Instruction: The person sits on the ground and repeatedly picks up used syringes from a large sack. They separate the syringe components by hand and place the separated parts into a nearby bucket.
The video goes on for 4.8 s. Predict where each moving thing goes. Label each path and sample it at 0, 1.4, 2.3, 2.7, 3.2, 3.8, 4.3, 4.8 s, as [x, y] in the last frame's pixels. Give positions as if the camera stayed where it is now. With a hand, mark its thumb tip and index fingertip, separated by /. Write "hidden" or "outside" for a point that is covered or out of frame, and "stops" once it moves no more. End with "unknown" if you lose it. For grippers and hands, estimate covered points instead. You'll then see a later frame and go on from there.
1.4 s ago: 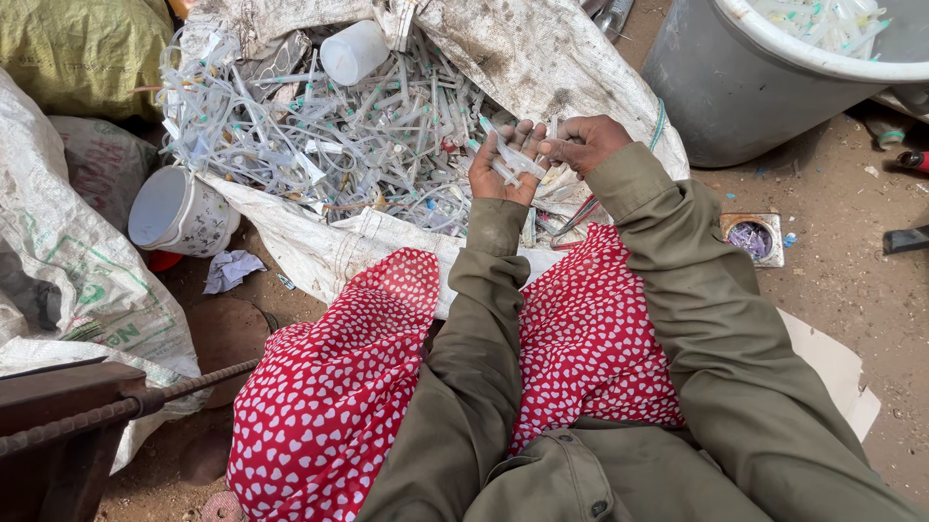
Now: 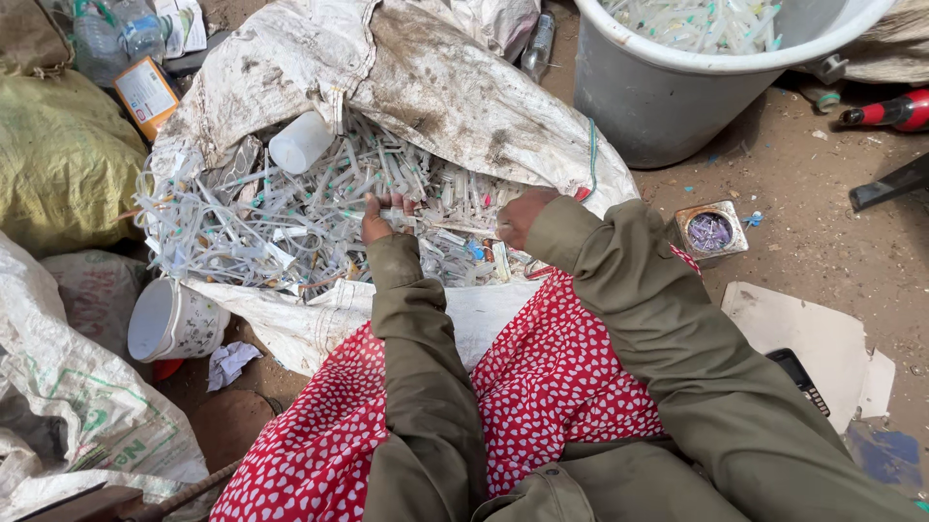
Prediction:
small clear syringe: hidden [677, 172] [512, 167] [603, 120] [764, 62] hidden hidden hidden
left hand: [365, 191]/[378, 195] [439, 162]/[448, 160] [500, 173]/[511, 187] [480, 171]/[493, 179] [470, 180]/[482, 182] [480, 178]/[487, 181] [450, 250]/[453, 245] [454, 252]/[455, 247]
right hand: [499, 230]/[507, 226] [677, 155]/[666, 146] [515, 146]/[509, 142] [618, 96]/[616, 93] [714, 59]/[729, 40] [502, 130]/[493, 140] [482, 164]/[483, 157] [487, 167]/[483, 154]

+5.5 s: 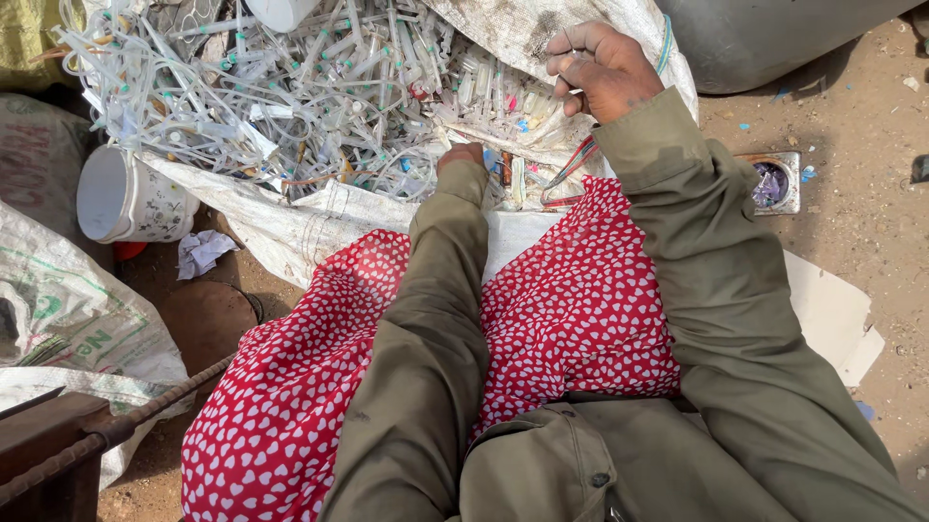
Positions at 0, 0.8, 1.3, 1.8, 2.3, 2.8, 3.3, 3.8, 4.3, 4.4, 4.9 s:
pair of clear syringes with green hubs: hidden [535, 118] [586, 96] [562, 78] [610, 58] [598, 59] [602, 69] [600, 69] [596, 60] [601, 53] [576, 46]
left hand: [475, 164]/[474, 158] [528, 114]/[541, 112] [562, 73]/[589, 72] [509, 65]/[550, 76] [482, 166]/[481, 163] [489, 165]/[484, 155] [497, 200]/[494, 181] [495, 183]/[491, 185] [512, 172]/[507, 168] [516, 142]/[505, 133] [470, 53]/[476, 57]
right hand: [568, 68]/[553, 54] [801, 203]/[796, 194] [605, 93]/[622, 51] [549, 113]/[567, 56] [566, 83]/[591, 51] [559, 86]/[578, 52] [564, 92]/[581, 58] [560, 96]/[579, 56] [559, 87]/[573, 49] [566, 77]/[580, 54] [547, 65]/[551, 67]

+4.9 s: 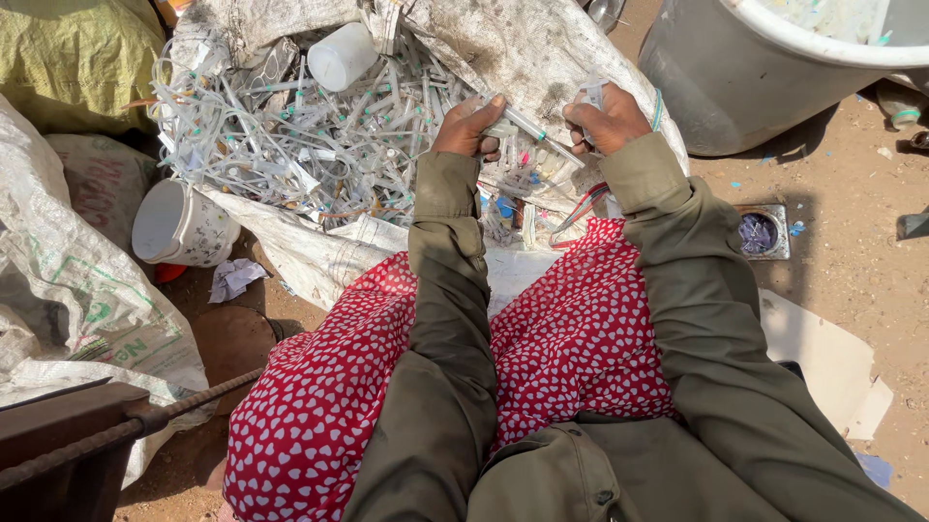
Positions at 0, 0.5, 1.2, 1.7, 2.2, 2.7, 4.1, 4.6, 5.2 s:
pair of clear syringes with green hubs: [592, 96] [569, 102] [606, 81] [643, 52] [838, 197] outside [573, 125] [545, 100] [544, 102]
slim clear syringe: [525, 125] [532, 99] [573, 69] [606, 35] [811, 178] outside hidden hidden hidden
left hand: [498, 100]/[503, 103] [518, 105]/[525, 103] [546, 105]/[548, 108] [558, 95]/[560, 114] [545, 112]/[547, 127] outside [553, 93]/[565, 81] [517, 86]/[525, 66] [515, 84]/[526, 63]
right hand: [566, 111]/[569, 113] [552, 124]/[549, 113] [572, 103]/[586, 82] [613, 62]/[631, 47] [803, 203]/[844, 187] [902, 160]/outside [601, 106]/[595, 103] [571, 123]/[573, 130] [556, 134]/[570, 126]

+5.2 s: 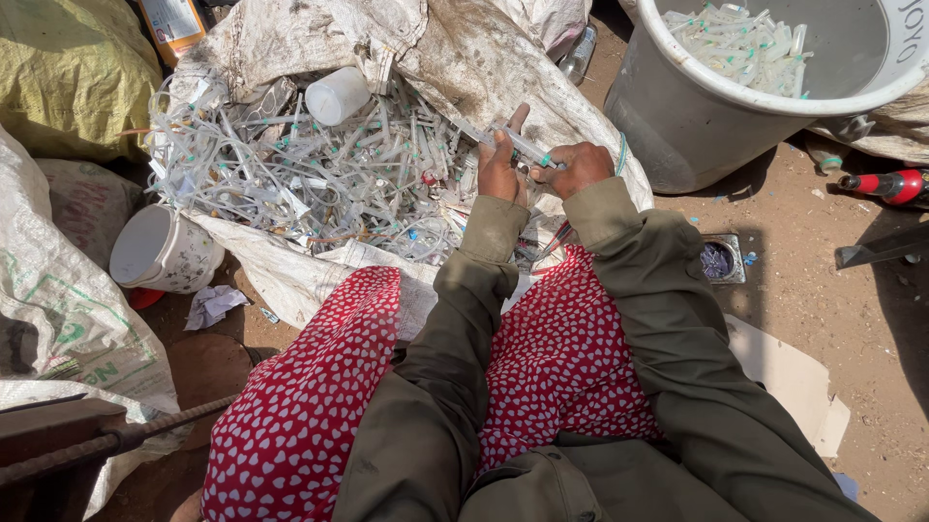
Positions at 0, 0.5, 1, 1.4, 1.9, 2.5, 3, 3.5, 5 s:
pair of clear syringes with green hubs: [523, 146] [434, 131] [478, 132] [526, 146] [522, 133] [609, 99] [529, 154] [537, 144] [685, 175]
left hand: [497, 129]/[506, 112] [411, 122]/[422, 101] [454, 118]/[468, 99] [513, 128]/[521, 112] [538, 142]/[547, 121] [473, 101]/[471, 96] [492, 107]/[520, 93] [483, 113]/[492, 105] [558, 141]/[574, 138]
right hand: [534, 175]/[546, 168] [546, 181]/[551, 179] [566, 162]/[568, 152] [757, 43]/[788, 12] [668, 62]/[705, 27] [633, 98]/[626, 99] [543, 154]/[522, 164] [541, 162]/[553, 148] [685, 146]/[658, 163]

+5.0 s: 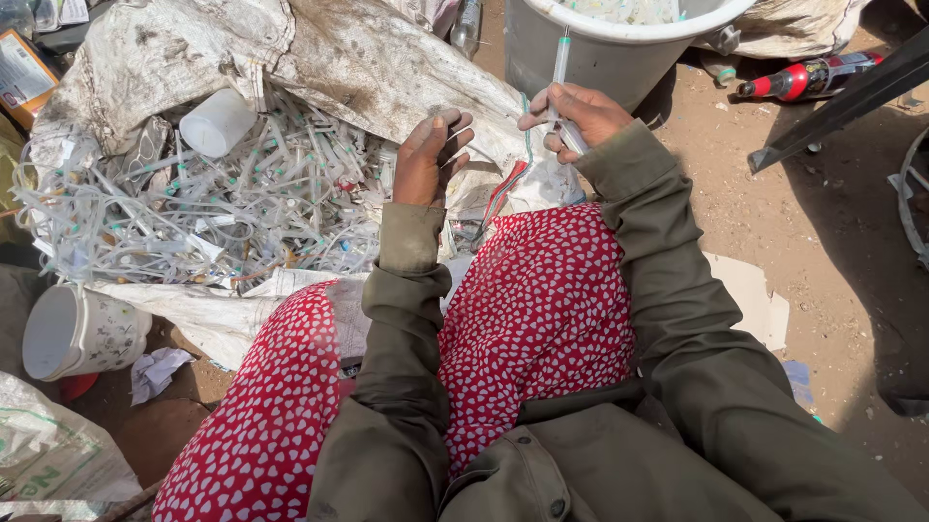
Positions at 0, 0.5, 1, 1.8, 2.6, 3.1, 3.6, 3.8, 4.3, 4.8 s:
pair of clear syringes with green hubs: [566, 123] [491, 121] hidden hidden hidden hidden hidden hidden hidden hidden
bunch of syringes with green hubs: hidden hidden hidden hidden [414, 155] [420, 168] [422, 174] [419, 170] [411, 176] [411, 174]
clear syringe with green hub: hidden hidden hidden hidden hidden hidden [449, 118] [448, 114] [471, 102] [447, 135]
left hand: [436, 119]/[454, 111] [324, 116]/[346, 100] [250, 157]/[262, 129] [209, 168]/[225, 150] [400, 161]/[416, 168] [438, 170]/[440, 158] [444, 171]/[449, 166] [445, 168]/[444, 162] stops
right hand: [558, 95]/[540, 117] [474, 55]/[463, 66] [426, 90]/[420, 92] [407, 159]/[420, 158] [417, 185]/[424, 157] [442, 129]/[438, 117] [450, 110]/[440, 98] [450, 110]/[445, 103] [466, 109]/[466, 90] [431, 146]/[443, 154]

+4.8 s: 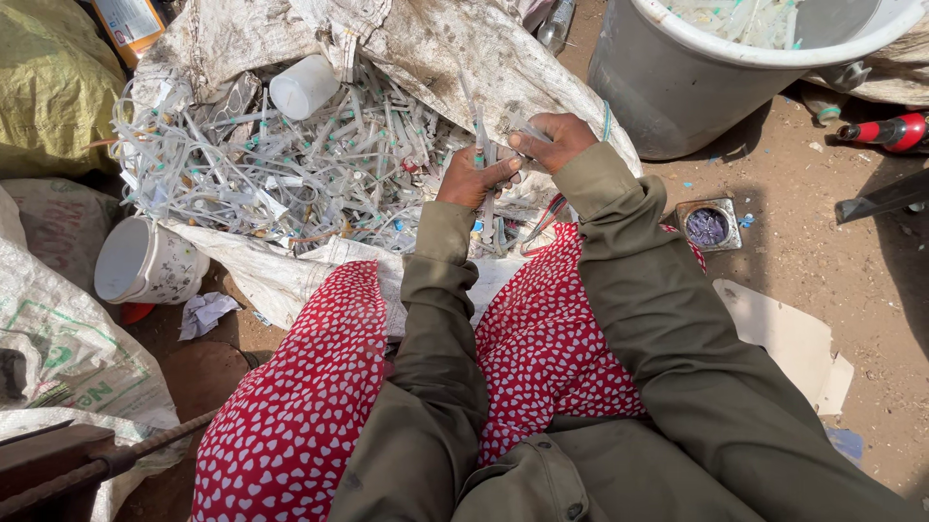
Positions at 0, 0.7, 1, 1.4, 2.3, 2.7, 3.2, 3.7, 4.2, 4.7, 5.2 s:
bunch of syringes with green hubs: [485, 167] [504, 166] [524, 170] [507, 170] [508, 183] [514, 180] [497, 183] [479, 171] [469, 157] [482, 155] [499, 144]
clear syringe with green hub: [530, 133] [766, 161] [586, 143] [623, 71] hidden hidden hidden hidden hidden hidden hidden
clear syringe with plunger: hidden hidden hidden hidden [592, 61] [596, 58] [551, 101] [543, 119] [499, 154] [542, 104] [556, 87]
left hand: [518, 164]/[512, 162] [535, 166]/[529, 166] [553, 165]/[554, 168] [531, 157]/[531, 157] [537, 167]/[553, 164] [542, 166]/[537, 162] [524, 156]/[532, 154] [459, 128]/[473, 122] [442, 138]/[464, 130] [494, 139]/[509, 130] [524, 150]/[525, 147]
right hand: [512, 142]/[520, 152] [750, 170]/[761, 169] [579, 166]/[576, 144] [590, 102]/[584, 86] [555, 77]/[546, 80] [565, 69]/[573, 74] [534, 113]/[529, 110] [529, 136]/[524, 130] [483, 176]/[488, 167] [510, 129]/[517, 134] [527, 101]/[533, 111]

